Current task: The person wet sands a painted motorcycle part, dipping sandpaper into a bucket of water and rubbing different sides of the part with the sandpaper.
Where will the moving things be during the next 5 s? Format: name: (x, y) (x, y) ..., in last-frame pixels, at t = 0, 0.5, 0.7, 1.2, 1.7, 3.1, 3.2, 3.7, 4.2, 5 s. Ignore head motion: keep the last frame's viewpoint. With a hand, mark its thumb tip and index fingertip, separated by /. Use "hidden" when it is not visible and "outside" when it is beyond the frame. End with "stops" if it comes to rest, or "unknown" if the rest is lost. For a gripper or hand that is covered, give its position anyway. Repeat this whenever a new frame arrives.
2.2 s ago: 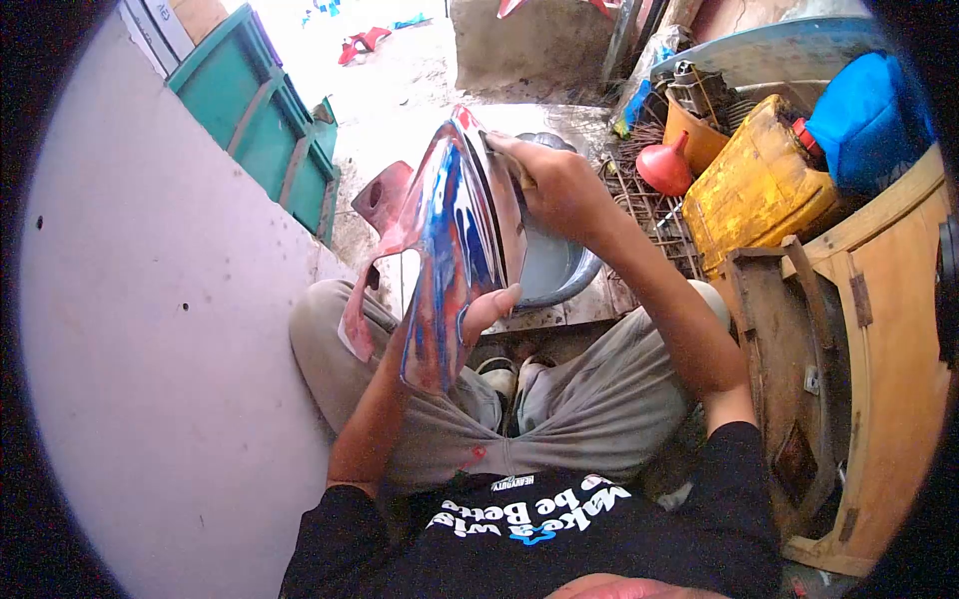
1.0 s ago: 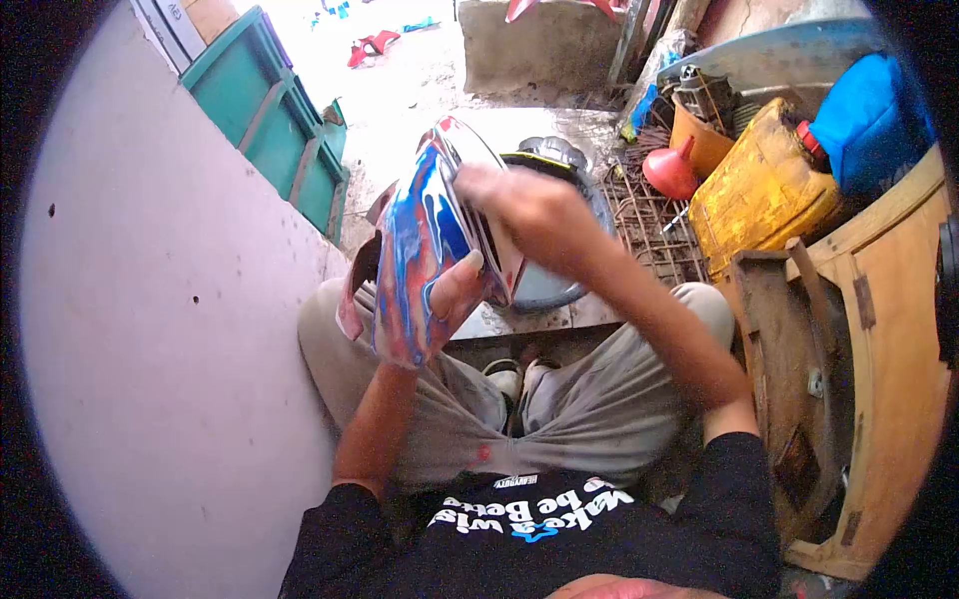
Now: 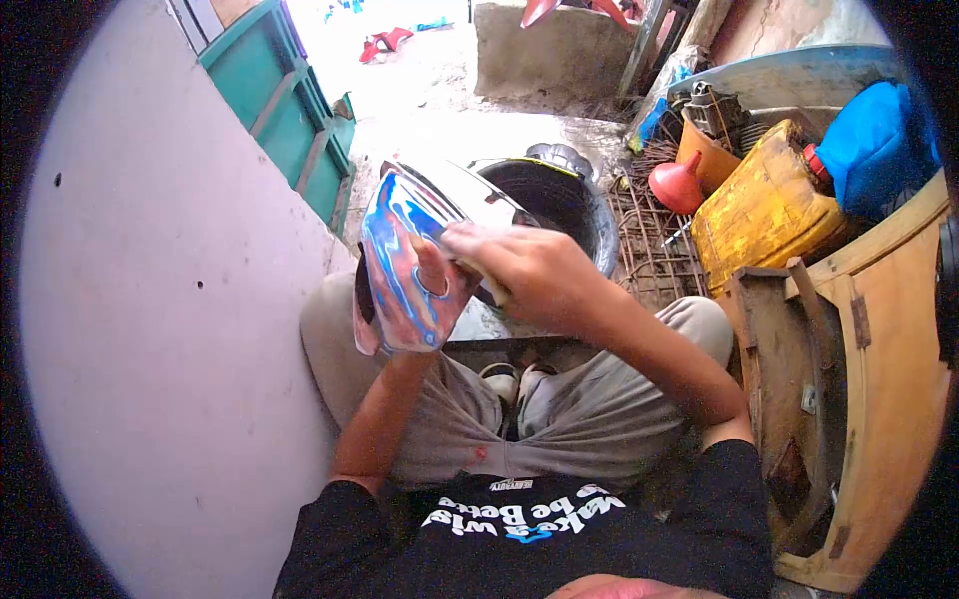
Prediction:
blue, red and white motorcycle fairing: (423, 247) (453, 248) (471, 277) (464, 293) (461, 283) (460, 296) (477, 300) (479, 306) (475, 302) (464, 305)
folded piece of sandpaper: (474, 267) (509, 240) (525, 247) (498, 290) (473, 313) (479, 284) (511, 231) (483, 230) (478, 272) (471, 302)
left hand: (458, 238)/(410, 232) (502, 270)/(456, 232) (507, 311)/(467, 273) (485, 348)/(466, 309) (467, 324)/(485, 305) (501, 325)/(472, 269) (494, 325)/(483, 286) (517, 341)/(495, 287) (507, 332)/(481, 286) (504, 332)/(488, 285)
right hand: (480, 263)/(450, 236) (517, 251)/(498, 228) (536, 271)/(519, 234) (526, 310)/(499, 278) (504, 325)/(475, 297) (485, 276)/(459, 257) (513, 236)/(501, 224) (492, 242)/(463, 220) (490, 266)/(463, 246) (481, 308)/(455, 283)

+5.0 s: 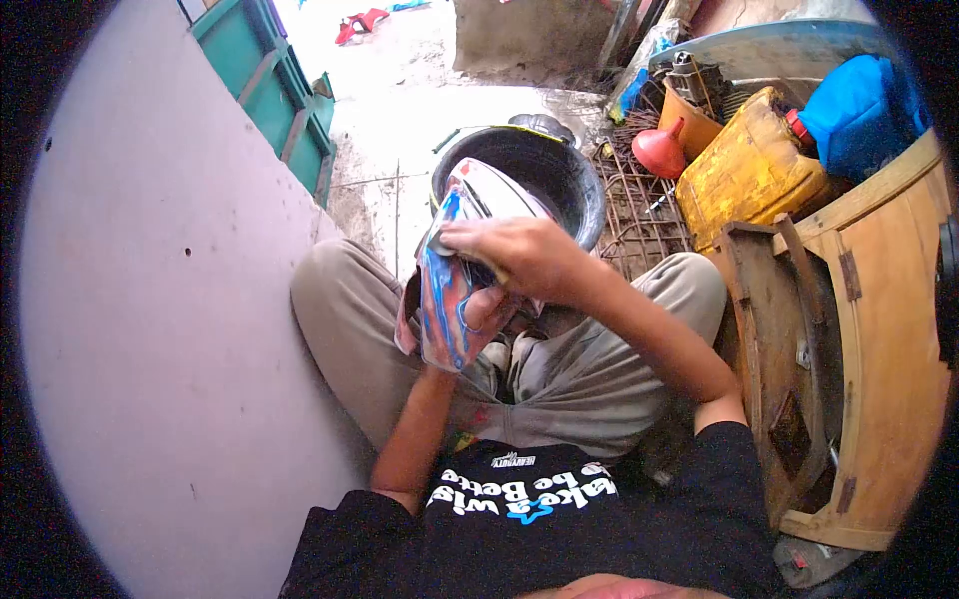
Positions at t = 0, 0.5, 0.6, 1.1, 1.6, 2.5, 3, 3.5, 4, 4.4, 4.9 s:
folded piece of sandpaper: (468, 255) (456, 252) (477, 208) (462, 242) (482, 205) (491, 273) (500, 299) (503, 284) (526, 275) (521, 279) (491, 277)
right hand: (478, 261)/(451, 236) (483, 249)/(449, 224) (495, 219)/(471, 198) (480, 237)/(443, 222) (491, 214)/(468, 196) (522, 280)/(496, 251) (520, 306)/(492, 278) (532, 308)/(505, 279) (551, 298)/(528, 267) (547, 300)/(524, 271) (521, 295)/(498, 265)

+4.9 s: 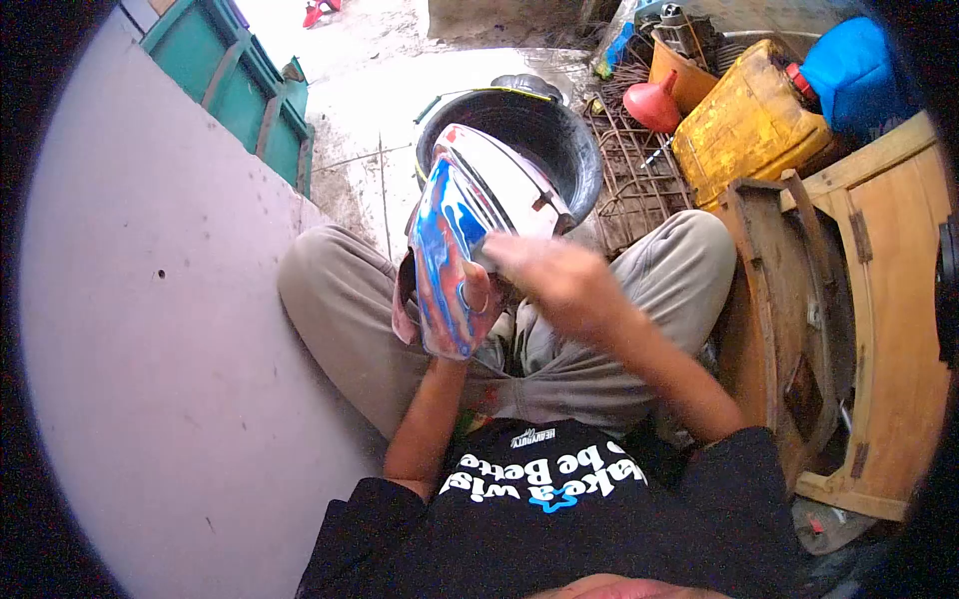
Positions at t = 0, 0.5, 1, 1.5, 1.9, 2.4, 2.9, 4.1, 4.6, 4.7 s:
folded piece of sandpaper: (490, 252) (486, 250) (479, 212) (505, 166) (449, 205) (499, 237) (523, 233) (482, 165) (460, 191) (501, 150)
right hand: (524, 267)/(496, 237) (506, 261)/(477, 233) (504, 232)/(474, 203) (514, 183)/(497, 167) (480, 213)/(443, 198) (517, 243)/(490, 213) (544, 257)/(526, 223) (506, 180)/(479, 164) (485, 195)/(458, 181) (509, 159)/(495, 151)

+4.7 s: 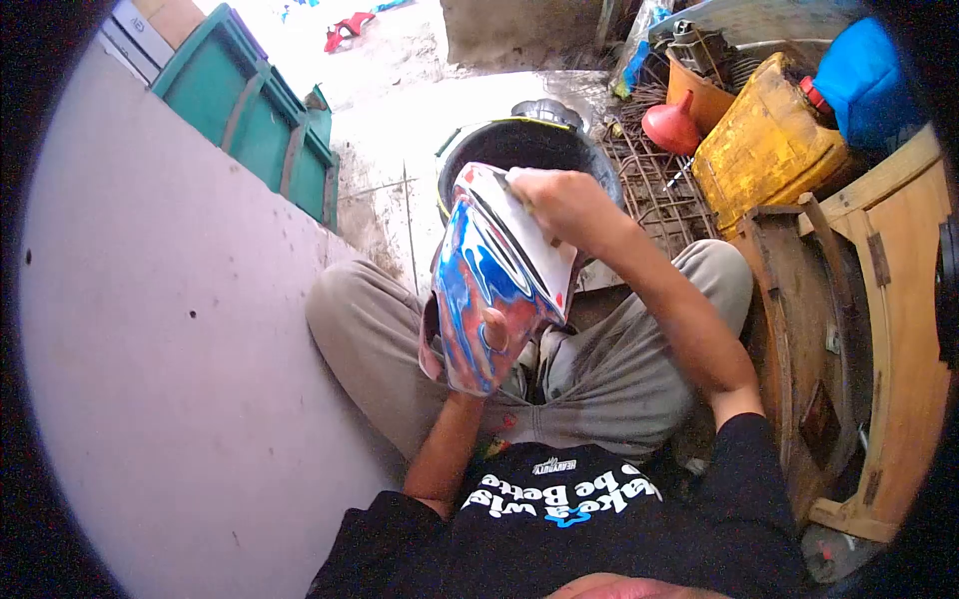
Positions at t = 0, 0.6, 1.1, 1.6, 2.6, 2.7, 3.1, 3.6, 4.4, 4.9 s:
folded piece of sandpaper: (518, 189) (502, 197) (519, 186) (519, 225) (502, 306) (544, 245) (490, 290) (505, 255) (525, 223) (539, 212)
right hand: (526, 198)/(513, 189) (518, 210)/(494, 194) (519, 207)/(495, 189) (540, 255)/(518, 222) (536, 313)/(516, 284) (559, 264)/(545, 233) (520, 313)/(496, 284) (524, 278)/(506, 245) (544, 247)/(518, 212) (550, 231)/(536, 207)

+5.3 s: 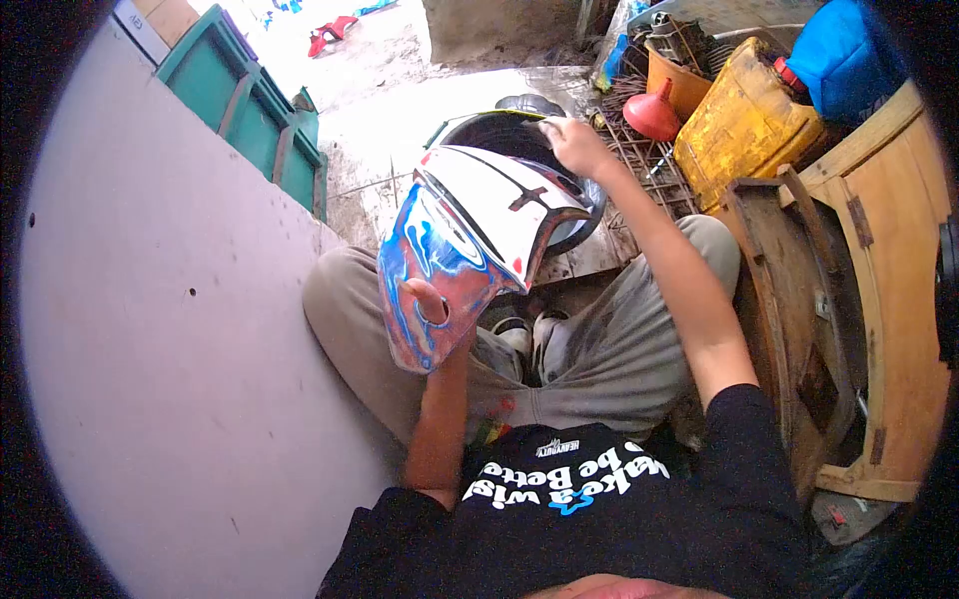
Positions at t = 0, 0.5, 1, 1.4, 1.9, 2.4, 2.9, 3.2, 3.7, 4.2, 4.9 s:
blue, red and white motorcycle fairing: (462, 240) (430, 259) (435, 256) (441, 248) (472, 250) (476, 251) (475, 251) (469, 250) (465, 248) (463, 249) (474, 249)
folded piece of sandpaper: (548, 129) (557, 114) (565, 100) (572, 88) (536, 173) (510, 202) (515, 206) (506, 213) (489, 248) (479, 247) (491, 203)
left hand: (432, 263)/(408, 245) (398, 293)/(392, 282) (400, 310)/(396, 297) (399, 290)/(398, 265) (443, 291)/(455, 239) (454, 277)/(477, 221) (449, 280)/(474, 219) (441, 275)/(469, 215) (454, 271)/(461, 218) (457, 277)/(458, 228) (456, 278)/(452, 233)
right hand: (541, 125)/(540, 127) (546, 180)/(550, 182) (530, 187)/(533, 192) (560, 78)/(561, 84) (520, 178)/(510, 163) (505, 216)/(495, 195) (516, 214)/(507, 196) (506, 221)/(489, 203) (515, 254)/(478, 224) (503, 245)/(471, 222) (509, 216)/(483, 193)

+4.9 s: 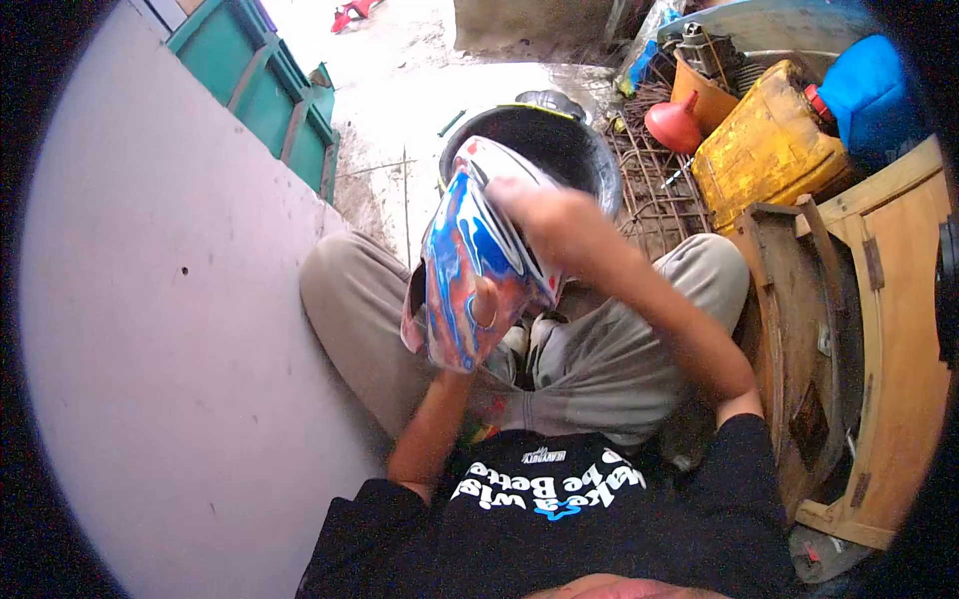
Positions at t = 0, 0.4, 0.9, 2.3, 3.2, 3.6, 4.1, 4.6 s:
folded piece of sandpaper: (502, 202) (491, 221) (483, 275) (518, 195) (500, 182) (502, 242) (486, 272) (479, 270)
left hand: (458, 277)/(458, 227) (460, 278)/(458, 228) (452, 268)/(434, 228) (468, 278)/(457, 230) (473, 287)/(464, 235) (472, 286)/(463, 235) (463, 277)/(450, 231) (465, 267)/(450, 222)
right hand: (519, 217)/(495, 190) (515, 242)/(489, 210) (519, 291)/(484, 259) (530, 215)/(510, 180) (518, 204)/(498, 173) (527, 261)/(504, 221) (513, 290)/(490, 258) (509, 293)/(481, 259)

